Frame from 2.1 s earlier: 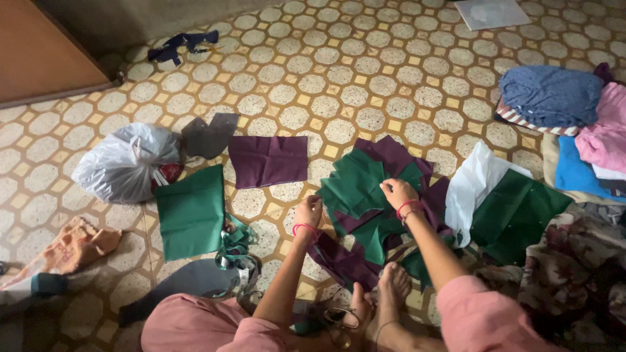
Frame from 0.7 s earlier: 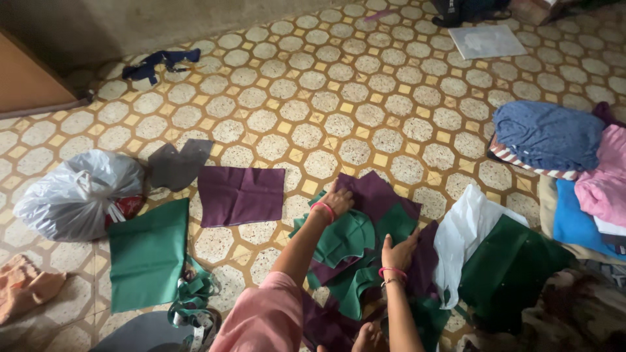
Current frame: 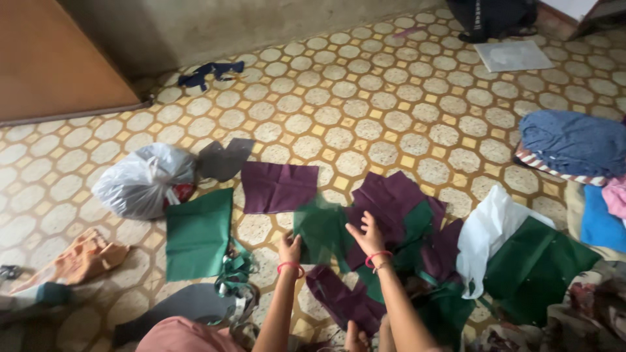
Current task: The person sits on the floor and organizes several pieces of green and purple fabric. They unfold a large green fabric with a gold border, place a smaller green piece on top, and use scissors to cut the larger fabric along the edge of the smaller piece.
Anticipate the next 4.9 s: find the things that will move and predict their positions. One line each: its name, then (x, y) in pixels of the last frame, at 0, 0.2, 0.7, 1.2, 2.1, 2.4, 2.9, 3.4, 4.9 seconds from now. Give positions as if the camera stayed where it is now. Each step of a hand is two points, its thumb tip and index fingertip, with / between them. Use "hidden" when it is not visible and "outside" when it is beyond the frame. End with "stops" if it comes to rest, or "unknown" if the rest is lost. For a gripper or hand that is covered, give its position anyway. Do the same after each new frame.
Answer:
small green cut fabric piece: (321, 231) (304, 236) (307, 242) (302, 248) (275, 225) (206, 221) (210, 235) (200, 241) (200, 241)
small purple cut fabric piece: (384, 202) (384, 202) (384, 202) (384, 202) (384, 202) (384, 202) (384, 202) (384, 202) (317, 173)
left hand: (300, 230)/(295, 224) (284, 249)/(272, 241) (283, 242)/(283, 238) (276, 241)/(274, 242) (260, 217)/(258, 214) (183, 231)/(171, 226) (200, 243)/(181, 229) (246, 231)/(232, 220) (292, 164)/(296, 163)
right hand: (348, 226)/(366, 211) (328, 231)/(343, 218) (329, 231)/(336, 229) (325, 235)/(333, 228) (324, 230)/(328, 227) (322, 230)/(327, 225) (346, 220)/(349, 216) (374, 221)/(377, 218) (386, 213)/(399, 196)

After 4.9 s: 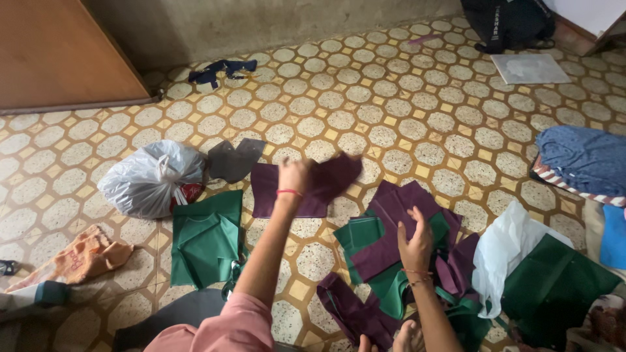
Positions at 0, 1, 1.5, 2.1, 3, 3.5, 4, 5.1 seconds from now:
small purple cut fabric piece: (328, 178) (292, 186) (292, 186) (292, 186) (292, 186) hidden hidden hidden
curved purple cut fabric piece: (393, 227) (393, 227) (393, 227) (402, 222) (360, 233) (301, 181) (303, 186) (299, 189)
green fabric piece with neckline cutout: hidden hidden hidden hidden (411, 227) (411, 227) (411, 227) (399, 223)
left hand: (303, 167)/(307, 167) (328, 225)/(327, 222) (364, 260)/(348, 255) (368, 241)/(352, 227) (323, 237)/(318, 229) (260, 153)/(256, 151) (319, 213)/(309, 197) (360, 253)/(348, 246)
right hand: (401, 223)/(415, 206) (401, 232)/(408, 222) (394, 239)/(398, 232) (370, 268)/(375, 240) (371, 201)/(378, 193) (346, 183)/(353, 182) (343, 193)/(349, 194) (391, 247)/(397, 244)

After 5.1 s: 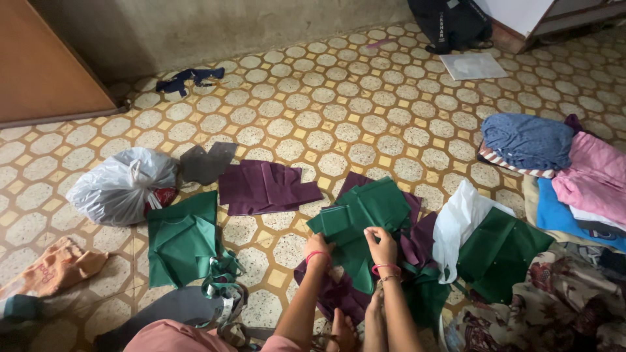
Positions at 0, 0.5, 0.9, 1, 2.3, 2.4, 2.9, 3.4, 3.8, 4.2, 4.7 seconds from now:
green fabric piece with neckline cutout: (370, 210) (348, 225) (324, 250) (320, 246) (180, 241) stops
tangled green fabric offcut: (390, 254) (390, 254) (390, 254) (390, 254) (390, 254) (390, 254) (390, 254) (416, 287) (437, 288) (443, 281) (443, 281)
crumpled purple fabric offcut: (419, 241) (419, 241) (419, 241) (419, 241) (419, 241) (419, 241) (419, 241) (423, 240) (436, 244) (430, 240) (430, 240)
left hand: (336, 242)/(324, 237) (318, 217)/(325, 221) (318, 257)/(319, 240) (311, 255)/(314, 242) (190, 248)/(197, 247) (213, 239)/(219, 241) (315, 226)/(319, 227) (324, 230)/(326, 231) (324, 230)/(325, 230) (325, 227)/(326, 226) (330, 226)/(331, 228)
right hand: (363, 232)/(368, 228) (363, 236)/(348, 213) (324, 254)/(313, 242) (320, 251)/(309, 237) (382, 200)/(387, 189) (373, 208)/(377, 199) (361, 237)/(370, 219) (389, 269)/(381, 269) (417, 284)/(409, 277) (388, 221)/(413, 210) (391, 215)/(406, 210)

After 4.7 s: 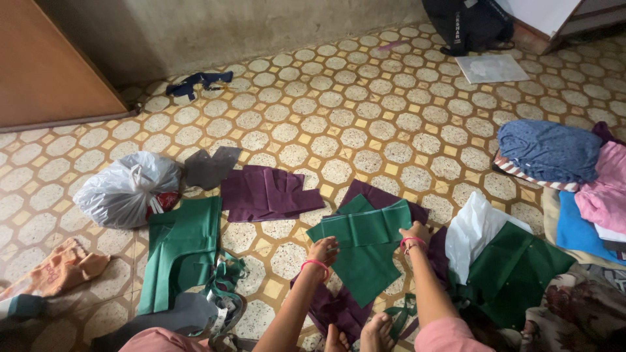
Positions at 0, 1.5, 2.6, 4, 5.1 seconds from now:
green rectangular fabric strip: (366, 227) (336, 226) (338, 224) (163, 251) (167, 245)
purple rectangular fabric strip: hidden (347, 237) (350, 237) (336, 224) (262, 163)
left hand: (332, 236)/(333, 238) (338, 231)/(342, 222) (344, 232)/(341, 221) (153, 270)/(162, 266) (147, 259)/(139, 254)
right hand: (396, 226)/(413, 222) (349, 221)/(353, 215) (351, 222)/(352, 219) (363, 217)/(362, 217) (257, 195)/(258, 191)

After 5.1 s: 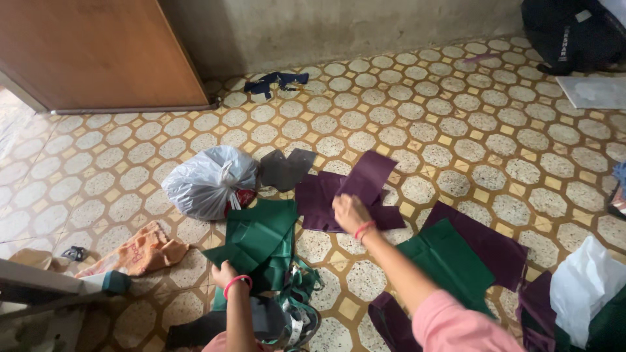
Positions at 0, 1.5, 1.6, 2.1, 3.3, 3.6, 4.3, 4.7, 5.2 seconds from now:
green rectangular fabric strip: (245, 246) (263, 268) (263, 268) (263, 268) hidden hidden hidden hidden hidden
purple rectangular fabric strip: (365, 181) (364, 197) stops
large green cut fabric panel: (445, 266) (444, 269) (444, 267) (371, 212) (243, 256) stops
large purple cut fabric panel: (481, 244) (481, 244) (481, 244) (481, 244) (481, 244) (473, 261) (477, 240) (463, 266) (452, 263)
left hand: (223, 256)/(216, 249) (447, 326)/(436, 283) (456, 325)/(441, 279) (329, 227)/(326, 216) (350, 278)/(336, 258) stops
right hand: (336, 208)/(337, 204) (458, 277)/(473, 274) (455, 273)/(465, 269) (492, 267)/(488, 265) (466, 246)/(484, 228) (466, 246)/(489, 218) (486, 226)/(494, 224) (443, 265)/(455, 269) (452, 232)/(456, 221)

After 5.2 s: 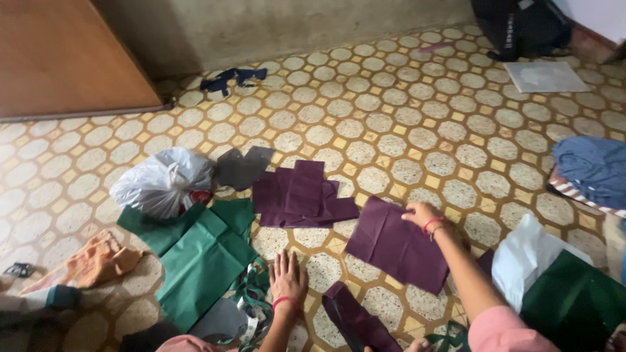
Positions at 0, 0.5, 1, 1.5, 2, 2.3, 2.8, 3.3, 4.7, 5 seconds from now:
green fabric piece with neckline cutout: (235, 213) (235, 213) (235, 213) (235, 213) (205, 224) stops
large green cut fabric panel: (196, 254) (196, 254) (196, 254) (191, 256) (169, 271) stops
large purple cut fabric panel: (397, 243) (329, 138) (296, 186) stops
tangled green fabric offcut: (448, 338) (448, 338) (448, 338) (448, 338) (448, 338) (448, 338) (448, 338) (448, 338) (483, 312) (479, 322)
crumpled purple fabric offcut: (485, 264) (485, 264) (485, 264) (485, 264) (485, 264) (485, 264) (485, 264) (485, 264) (464, 267) (453, 285)
long dark purple fabric scrap: (357, 319) (357, 319) (357, 319) (357, 319) (357, 319) (357, 319) (357, 319) (365, 320) (409, 231) (432, 217)
green fabric with gold border: (574, 296) (574, 296) (574, 296) (574, 296) (574, 296) (574, 296) (555, 303) (573, 273) (322, 274) (324, 268)
flat white plastic bag: (523, 254) (523, 254) (523, 254) (523, 254) (523, 254) (523, 254) (523, 254) (516, 260) (378, 201) (378, 201)
left hand: (305, 269)/(291, 251) (305, 269)/(291, 250) (304, 270)/(290, 252) (268, 245)/(261, 229) (230, 259)/(224, 243) (260, 264)/(251, 244) (334, 295)/(327, 275) (350, 299)/(337, 287) (354, 249)/(345, 236) (276, 213)/(281, 212)
right hand: (400, 214)/(404, 203) (333, 154)/(330, 149) (323, 236)/(326, 222) (337, 265)/(347, 240) (341, 267)/(349, 240) (418, 245)/(420, 242) (499, 296)/(556, 308) (583, 281)/(585, 284) (411, 233)/(426, 222) (433, 216)/(453, 197)

